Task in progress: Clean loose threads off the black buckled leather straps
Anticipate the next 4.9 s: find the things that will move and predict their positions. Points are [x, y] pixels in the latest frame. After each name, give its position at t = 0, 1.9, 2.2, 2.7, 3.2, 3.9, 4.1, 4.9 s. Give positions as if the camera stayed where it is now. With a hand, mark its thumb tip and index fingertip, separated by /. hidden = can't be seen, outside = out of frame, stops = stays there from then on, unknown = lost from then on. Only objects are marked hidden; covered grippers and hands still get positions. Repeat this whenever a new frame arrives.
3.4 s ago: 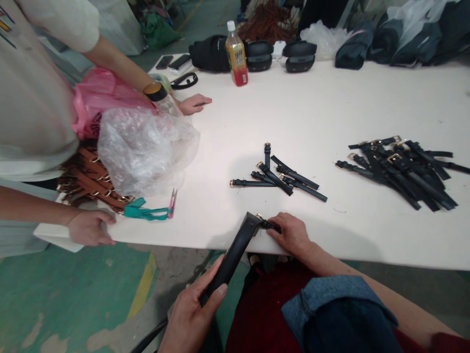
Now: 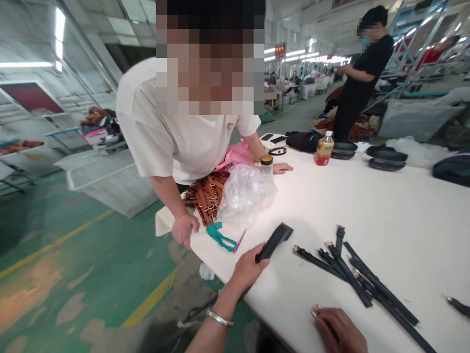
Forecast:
pink thread snips with teal ribbon: [239, 241] [244, 244] [310, 332] [322, 330] [319, 328] [320, 318] [317, 319] [320, 297]
black leather strap with gold buckle: hidden [333, 321] [334, 323] [336, 335] outside outside outside [339, 336]
left hand: [266, 261]/[266, 243] [247, 254]/[248, 245] [311, 343]/[314, 331] [322, 337]/[321, 332] [320, 334]/[319, 327] [315, 326]/[320, 325] [314, 323]/[318, 324] [326, 304]/[321, 303]

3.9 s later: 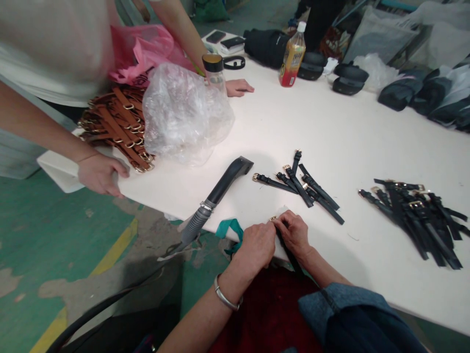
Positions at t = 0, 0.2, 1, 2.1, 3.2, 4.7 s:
pink thread snips with teal ribbon: [272, 227] [270, 227] [275, 212] [268, 226] [292, 240] [282, 235]
black leather strap with gold buckle: [285, 245] [285, 244] [285, 234] [293, 237] [307, 237] [302, 249]
left hand: [267, 234]/[271, 231] [267, 232]/[270, 231] [277, 217]/[273, 216] [282, 232]/[273, 232] [284, 248]/[288, 241] [297, 244]/[288, 247]
right hand: [275, 219]/[278, 224] [276, 217]/[279, 214] [280, 240]/[287, 238] [293, 244]/[286, 240] [300, 246]/[301, 232] [295, 256]/[290, 245]

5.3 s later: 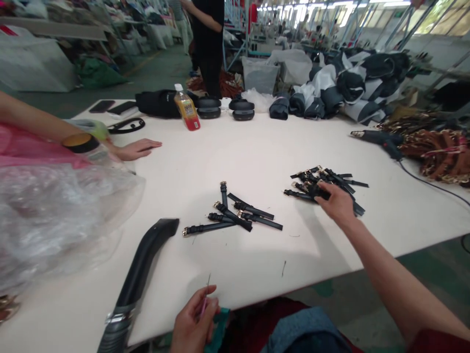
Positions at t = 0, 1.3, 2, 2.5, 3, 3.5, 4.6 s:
pink thread snips with teal ribbon: [204, 302] [210, 270] [208, 278] [227, 289] [222, 287] [234, 288] [208, 286]
black leather strap with gold buckle: [262, 221] [245, 271] [241, 278] [244, 273] [246, 276] [248, 278] [250, 279]
left hand: [221, 294]/[217, 289] [223, 266]/[224, 274] [220, 270]/[219, 272] [226, 297]/[227, 281] [221, 300]/[224, 283] [230, 301]/[233, 283] [213, 287]/[213, 278]
right hand: [317, 196]/[317, 185] [246, 278]/[236, 272] [238, 291]/[234, 286] [235, 288]/[232, 277] [239, 289]/[236, 279] [243, 289]/[239, 280] [245, 292]/[240, 283]

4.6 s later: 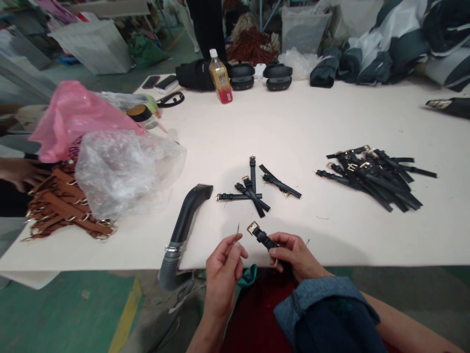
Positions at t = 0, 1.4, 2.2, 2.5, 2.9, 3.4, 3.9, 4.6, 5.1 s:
pink thread snips with teal ribbon: [236, 240] [241, 244] [244, 244] [251, 243] [261, 243] [262, 243] [260, 242] [265, 242] [267, 242]
black leather strap with gold buckle: [272, 245] [276, 248] [276, 249] [276, 246] [282, 238] [281, 238] [282, 240] [294, 236] [287, 237]
left hand: [240, 242]/[241, 236] [256, 243]/[252, 239] [258, 244]/[254, 240] [259, 243]/[258, 239] [258, 251]/[260, 242] [259, 251]/[262, 241] [257, 248]/[262, 240] [262, 248]/[265, 239] [263, 249]/[265, 240]
right hand: [268, 253]/[263, 245] [268, 251]/[266, 246] [269, 252]/[269, 255] [270, 244]/[272, 249] [274, 234]/[273, 236] [270, 239]/[270, 241] [275, 229]/[274, 233] [310, 265]/[300, 263] [285, 237]/[281, 237]

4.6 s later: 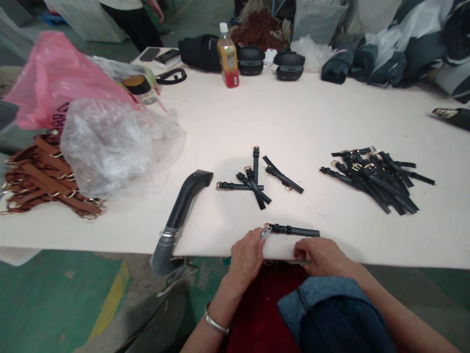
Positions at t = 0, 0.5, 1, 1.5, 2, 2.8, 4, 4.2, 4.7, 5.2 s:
pink thread snips with teal ribbon: [264, 233] [267, 233] [274, 235] [273, 235] [254, 235] [245, 231] [244, 230] [244, 231] [250, 229] [250, 231]
black leather strap with gold buckle: [286, 180] [286, 180] [286, 180] [286, 180] [286, 180] [286, 180] [284, 177] [288, 183] [284, 239] [282, 244]
left hand: [262, 239]/[265, 230] [263, 240]/[265, 232] [272, 242]/[274, 237] [269, 243]/[274, 239] [253, 240]/[253, 236] [244, 235]/[245, 231] [244, 236]/[244, 230] [244, 236]/[244, 230] [258, 229]/[257, 223] [265, 233]/[262, 235]
right hand: [308, 259]/[298, 257] [285, 231]/[281, 230] [285, 228]/[286, 232] [281, 228]/[284, 226] [332, 231]/[333, 231] [354, 197]/[352, 186] [281, 182]/[284, 174] [289, 188]/[286, 184] [286, 247]/[282, 239] [271, 255]/[269, 238]

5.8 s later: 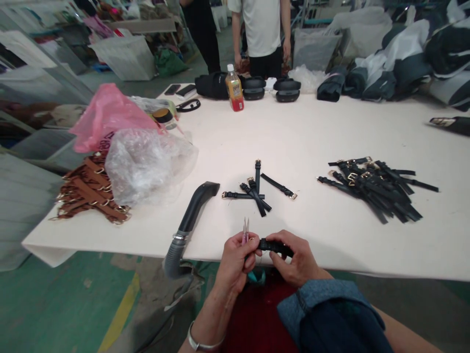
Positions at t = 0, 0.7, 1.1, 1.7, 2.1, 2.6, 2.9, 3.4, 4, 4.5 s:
pink thread snips with teal ribbon: [245, 235] [246, 233] [262, 245] [263, 245] [264, 245] [261, 245] [249, 237] [249, 238] [249, 244] [260, 247]
black leather strap with gold buckle: [278, 248] [274, 239] [274, 233] [274, 235] [275, 237] [277, 236] [275, 239] [276, 248] [278, 245] [277, 243]
left hand: [260, 237]/[257, 240] [254, 238]/[252, 231] [258, 253]/[259, 242] [258, 253]/[259, 241] [259, 254]/[263, 243] [257, 251]/[262, 244] [263, 238]/[259, 236] [261, 239]/[258, 247] [257, 246]/[257, 239] [255, 255]/[259, 242]
right hand: [274, 254]/[265, 243] [271, 236]/[272, 242] [271, 232]/[270, 238] [271, 231]/[272, 239] [271, 232]/[272, 240] [273, 235]/[274, 235] [269, 242]/[269, 239] [269, 243]/[264, 243] [272, 232]/[272, 240] [272, 236]/[270, 242]

